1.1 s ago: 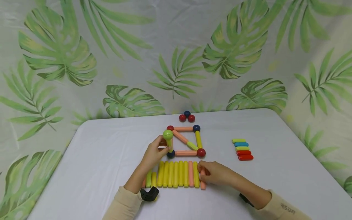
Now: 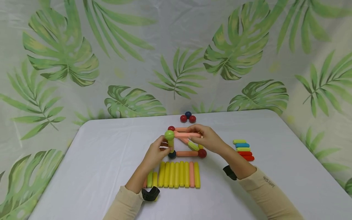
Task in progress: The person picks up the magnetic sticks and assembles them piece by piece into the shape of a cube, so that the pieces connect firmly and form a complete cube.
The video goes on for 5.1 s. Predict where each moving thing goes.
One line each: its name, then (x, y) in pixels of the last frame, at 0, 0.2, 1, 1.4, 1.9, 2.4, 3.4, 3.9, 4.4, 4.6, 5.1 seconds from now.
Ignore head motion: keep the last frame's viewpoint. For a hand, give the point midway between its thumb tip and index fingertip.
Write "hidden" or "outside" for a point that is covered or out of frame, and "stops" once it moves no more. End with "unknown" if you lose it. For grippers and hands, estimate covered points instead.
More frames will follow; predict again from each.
red magnetic ball: (193, 119) (193, 119) (193, 119) (193, 119) (195, 115) (200, 126) (199, 128) (200, 128) (199, 128) (200, 130) (203, 134)
long yellow magnetic stick: (197, 175) (197, 175) (197, 175) (197, 175) (197, 175) (197, 175) (198, 177) (203, 159) (202, 145) stops
left hand: (175, 142) (175, 136) (179, 136) (176, 137) (175, 136) (177, 131) stops
right hand: (190, 134) (190, 134) (201, 118) (193, 118) (197, 115) (203, 124) (199, 175) (202, 153) (203, 143) (202, 142) (204, 134)

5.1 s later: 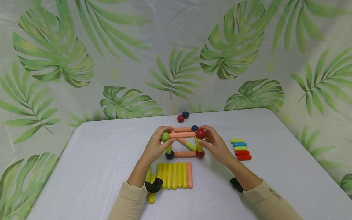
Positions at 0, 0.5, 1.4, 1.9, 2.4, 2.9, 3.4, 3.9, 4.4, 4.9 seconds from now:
short red magnetic stick: (244, 158) (244, 158) (245, 160) (231, 155) (198, 154) (195, 152) stops
long pink magnetic stick: hidden hidden (142, 177) (139, 181) (133, 172) (135, 169) (136, 169) (141, 166) (164, 156) (181, 150)
left hand: (176, 134) (173, 133) (149, 164) (147, 172) (141, 164) (144, 161) (143, 161) (152, 159) (167, 151) (181, 148)
right hand: (201, 134) (209, 133) (244, 160) (234, 157) (200, 156) (196, 153) (206, 152) (199, 151) stops

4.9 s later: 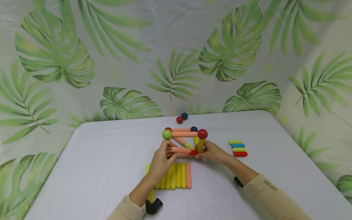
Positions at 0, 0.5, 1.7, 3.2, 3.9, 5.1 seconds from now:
long pink magnetic stick: (185, 134) (185, 134) (185, 134) (185, 135) (182, 131) (179, 126)
red magnetic ball: (202, 134) (202, 134) (202, 134) (202, 132) (199, 131) (192, 133)
long yellow magnetic stick: (200, 145) (200, 146) (201, 146) (201, 145) (198, 144) (190, 146)
short red magnetic stick: (194, 153) (193, 153) (193, 153) (192, 151) (190, 149) (183, 147)
long pink magnetic stick: (180, 150) (174, 149) (181, 150) (180, 144) (178, 140) (175, 133)
left hand: (180, 149) (180, 146) (182, 145) (176, 138) (170, 130) (171, 115)

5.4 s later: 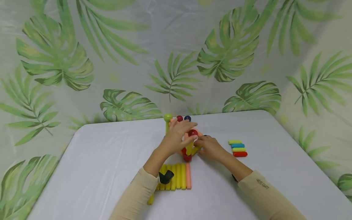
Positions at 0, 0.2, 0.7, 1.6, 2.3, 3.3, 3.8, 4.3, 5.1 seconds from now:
long pink magnetic stick: (174, 123) (173, 123) (169, 123) hidden hidden (166, 123) (170, 123) (170, 124) (165, 124)
red magnetic ball: (193, 134) (192, 136) (179, 137) (162, 131) (176, 134) (171, 137) (170, 136) stops
long yellow magnetic stick: (189, 149) (189, 150) (181, 148) (169, 143) (179, 145) (173, 146) (173, 145) (173, 147) (169, 147)
short red magnetic stick: (184, 152) (184, 153) (178, 151) (166, 148) (174, 152) hidden hidden (176, 145) hidden
left hand: (196, 129) (200, 137) (186, 135) (169, 132) (177, 131) (167, 116) (173, 114) (173, 116) (166, 115)
right hand: (198, 148) (197, 148) (195, 149) (192, 152) (181, 152) (175, 149) (175, 150) unknown

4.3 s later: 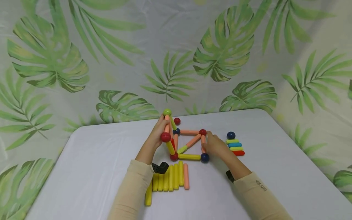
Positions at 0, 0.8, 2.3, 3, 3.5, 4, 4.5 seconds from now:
long pink magnetic stick: (186, 176) (186, 176) (187, 155) (182, 135) stops
dark blue magnetic ball: (231, 136) (231, 136) (231, 136) (231, 136) (231, 136) (231, 135) (224, 127)
left hand: (169, 116) (162, 115) (168, 132) (170, 132) (176, 136) stops

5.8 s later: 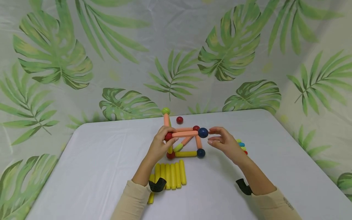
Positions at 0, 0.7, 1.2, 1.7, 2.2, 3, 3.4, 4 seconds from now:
long yellow magnetic stick: (183, 172) (183, 172) (189, 171) (201, 145) stops
left hand: (179, 134) (179, 135) (179, 135) (178, 135) (178, 135) (177, 130) (178, 131) (166, 133)
right hand: (209, 136) (185, 168) (190, 169) (202, 145) (201, 142) (205, 136) (206, 135) (224, 137)

